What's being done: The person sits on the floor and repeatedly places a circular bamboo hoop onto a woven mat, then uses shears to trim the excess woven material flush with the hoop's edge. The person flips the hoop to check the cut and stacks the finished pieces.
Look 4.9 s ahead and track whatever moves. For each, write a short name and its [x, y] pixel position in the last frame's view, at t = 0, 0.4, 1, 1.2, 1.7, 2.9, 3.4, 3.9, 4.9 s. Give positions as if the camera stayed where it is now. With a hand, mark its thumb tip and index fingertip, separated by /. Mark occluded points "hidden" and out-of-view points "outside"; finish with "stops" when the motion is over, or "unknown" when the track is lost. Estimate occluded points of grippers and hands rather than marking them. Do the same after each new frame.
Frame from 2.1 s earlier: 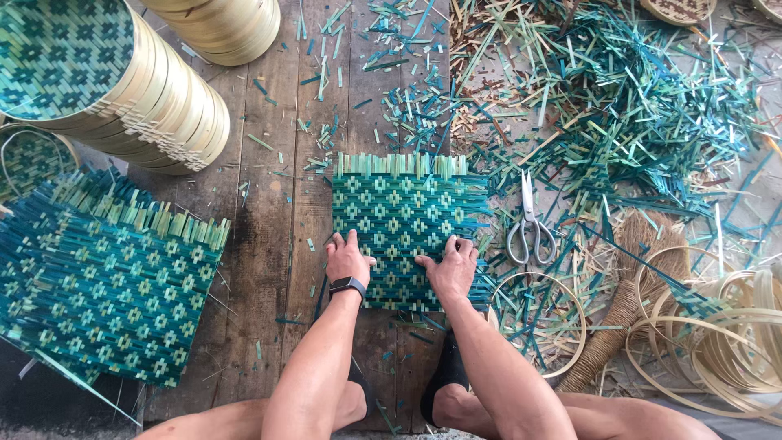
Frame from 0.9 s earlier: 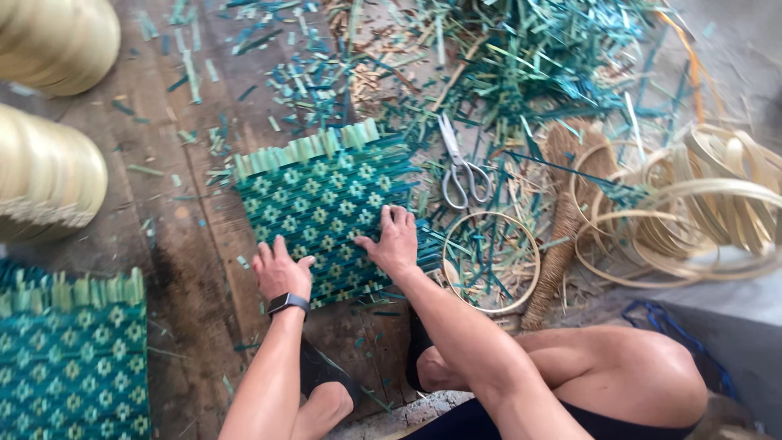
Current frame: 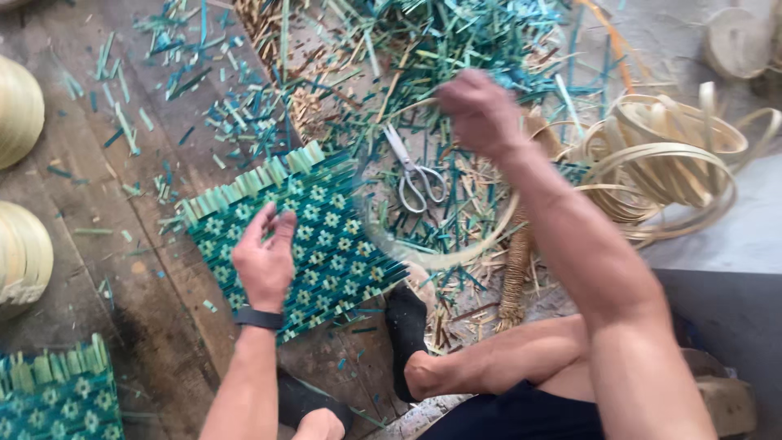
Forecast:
teal patterned woven mat: [291, 242] [291, 242] [291, 242] [291, 242] [291, 242] [291, 242] [291, 242] [291, 242] [282, 223]
round bamboo hoop: [440, 183] [363, 300] [378, 326] [371, 300] [316, 258] [309, 243] [312, 248] [314, 249] [308, 245]
left hand: [289, 217]/[277, 205] [284, 237]/[302, 234] [259, 242]/[299, 272] [272, 240]/[295, 268] [214, 240]/[230, 257] [255, 266]/[249, 265] [261, 276]/[251, 268] [258, 265]/[252, 266] [270, 200]/[268, 201]
right hand: [443, 112]/[439, 102] [311, 241]/[314, 230] [303, 289]/[292, 277] [305, 256]/[309, 222] [359, 175]/[359, 202] [355, 219]/[357, 209] [355, 220]/[359, 211] [356, 220]/[361, 211] [323, 302]/[288, 262]

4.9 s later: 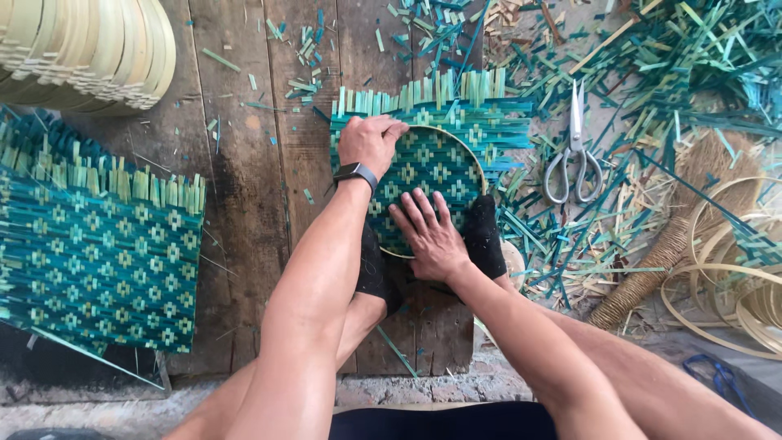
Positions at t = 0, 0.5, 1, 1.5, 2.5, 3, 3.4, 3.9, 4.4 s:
teal patterned woven mat: [424, 174] [421, 165] [428, 166] [428, 163] [427, 179] [424, 185] [416, 192] [406, 193] [404, 194]
left hand: [407, 123]/[401, 121] [408, 123]/[398, 121] [409, 124]/[404, 117] [406, 122]/[402, 130] [412, 121]/[407, 130] [401, 124]/[393, 111] [360, 169]/[357, 167] [356, 185]/[350, 192] [346, 179]/[341, 183]
right hand: [410, 259]/[395, 204] [390, 249]/[391, 199] [388, 236]/[381, 208] [434, 123]/[430, 119] [443, 117]/[449, 128] [407, 124]/[409, 122] [369, 140]/[397, 138] [361, 148]/[397, 140] [378, 118]/[405, 101]

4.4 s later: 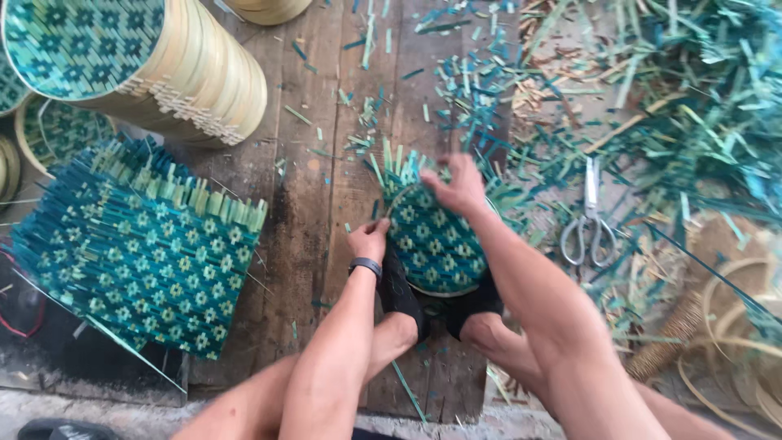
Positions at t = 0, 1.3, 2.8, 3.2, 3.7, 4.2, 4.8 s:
teal patterned woven mat: [437, 238] [464, 267] [466, 264] [464, 261] [464, 261] [466, 263] [459, 261]
round bamboo hoop: [442, 237] [466, 250] [470, 252] [470, 252] [466, 251] stops
metal shears: [590, 220] [590, 220] [590, 220] [593, 241] [539, 242] [532, 239] [530, 237]
left hand: [384, 219]/[379, 222] [367, 222]/[387, 227] [496, 253]/[432, 238] [493, 265]/[447, 218] [493, 265]/[447, 218] [482, 278]/[461, 217] [469, 281]/[475, 221]
right hand: [423, 171]/[447, 159] [586, 235]/[558, 239] [585, 233]/[595, 231] [579, 269]/[597, 266] [544, 263]/[570, 249] [539, 261]/[565, 246] [550, 255]/[562, 238]

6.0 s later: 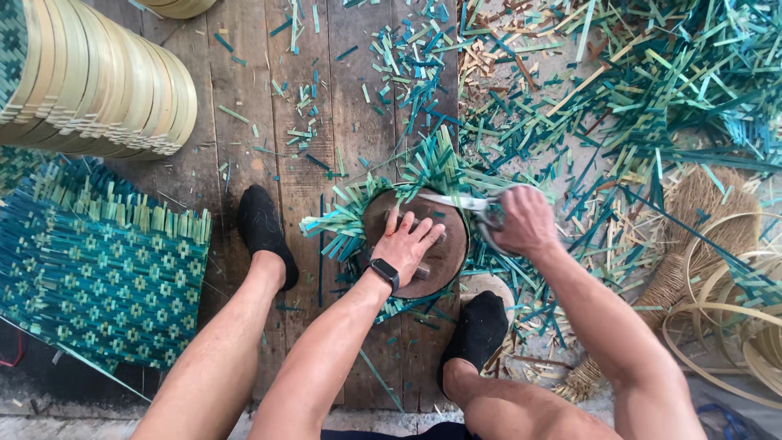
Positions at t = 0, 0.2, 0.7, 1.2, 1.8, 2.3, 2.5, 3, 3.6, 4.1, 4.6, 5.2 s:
teal patterned woven mat: [409, 232] [410, 231] [401, 234] [399, 236] [403, 236] [404, 234] [404, 233] [406, 234] [406, 242] [408, 246] [409, 249] hidden
metal shears: [477, 205] [475, 203] [473, 205] [478, 212] [478, 206] [481, 203] [456, 195] [463, 211] [479, 200] [488, 205] [481, 209] [475, 208]
left hand: [412, 250]/[442, 224] [415, 258]/[441, 224] [441, 243]/[396, 211] [431, 258]/[405, 210] [421, 263]/[419, 215] [412, 264]/[426, 221] [411, 265]/[426, 224] [445, 238]/[388, 207] [439, 265]/[410, 207] [429, 286]/[429, 220] [437, 268]/[412, 216] [432, 272]/[417, 221]
right hand: [492, 218]/[510, 197] [495, 216]/[509, 199] [489, 213]/[507, 197] [495, 218]/[509, 199] [496, 213]/[509, 194] [495, 217]/[509, 197] [476, 209]/[488, 180] [477, 214]/[491, 190] [507, 221]/[513, 198] [522, 228]/[522, 208] [509, 230]/[508, 213] [492, 223]/[506, 206]

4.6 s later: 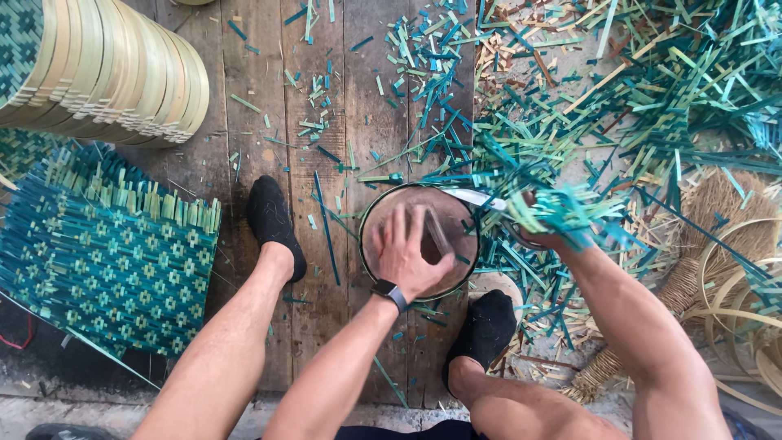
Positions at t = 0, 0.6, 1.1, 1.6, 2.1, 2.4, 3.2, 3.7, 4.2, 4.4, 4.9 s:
teal patterned woven mat: [419, 242] hidden hidden hidden hidden hidden hidden hidden hidden hidden [370, 192]
round bamboo hoop: [419, 242] [413, 241] [416, 239] [416, 239] [421, 239] [419, 241] [410, 242] [423, 225] [426, 226] [436, 207] [369, 191]
round wooden mold with handles: [419, 242] [413, 241] [416, 239] [416, 239] [423, 240] [423, 242] [412, 241] [425, 226] [427, 230] [445, 220] [478, 259]
metal shears: [494, 204] [488, 203] [528, 179] [550, 269] [567, 197] [567, 205] stops
left hand: [447, 263]/[424, 208] [442, 267]/[428, 214] [433, 271]/[437, 220] [437, 269]/[439, 218] [436, 190]/[434, 173] [442, 194]/[440, 184] [368, 213]/[361, 205] [393, 269]/[391, 272] [382, 246]/[377, 242] [396, 241]/[381, 229] [309, 191]/[302, 183]
right hand: [521, 226]/[521, 209] [504, 219]/[519, 201] [536, 195]/[547, 195] [548, 274]/[563, 274] [541, 227]/[574, 210] [470, 235]/[476, 231] [462, 253]/[467, 249] [473, 248]/[473, 246] [450, 246]/[489, 215] [428, 234]/[472, 202] [506, 262]/[484, 246]

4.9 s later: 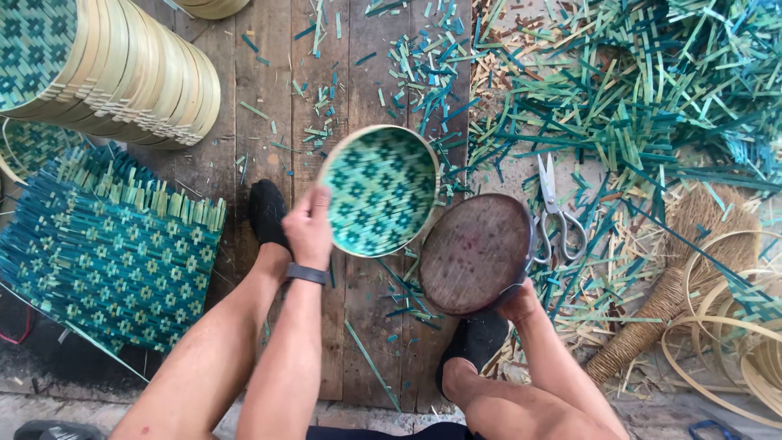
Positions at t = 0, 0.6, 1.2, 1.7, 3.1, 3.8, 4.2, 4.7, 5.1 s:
teal patterned woven mat: [381, 192] [414, 212] [412, 177] outside [50, 41] hidden hidden hidden hidden
round bamboo hoop: [380, 192] [414, 212] [413, 177] outside [52, 44] hidden hidden hidden hidden
round wooden mold with handles: [478, 254] [436, 249] [386, 242] [386, 242] [386, 242] hidden hidden hidden hidden
teal patterned woven mat: [114, 262] [114, 262] [114, 262] [114, 262] [109, 241] [443, 217] [442, 207] [429, 217] [413, 219]
left hand: [327, 187]/[320, 181] [367, 166]/[362, 162] [388, 240]/[394, 231] [38, 73]/[45, 50] [162, 268]/[156, 264] [428, 302]/[440, 281] [379, 213]/[374, 214] [379, 226]/[374, 220] [368, 226]/[351, 212]
right hand: [505, 267]/[484, 253] [479, 268]/[476, 265] [458, 282]/[461, 281] [455, 282]/[460, 281] [459, 276]/[465, 272] [513, 228]/[509, 221] [510, 218]/[506, 213] [557, 220]/[551, 217] [770, 322]/[779, 337]

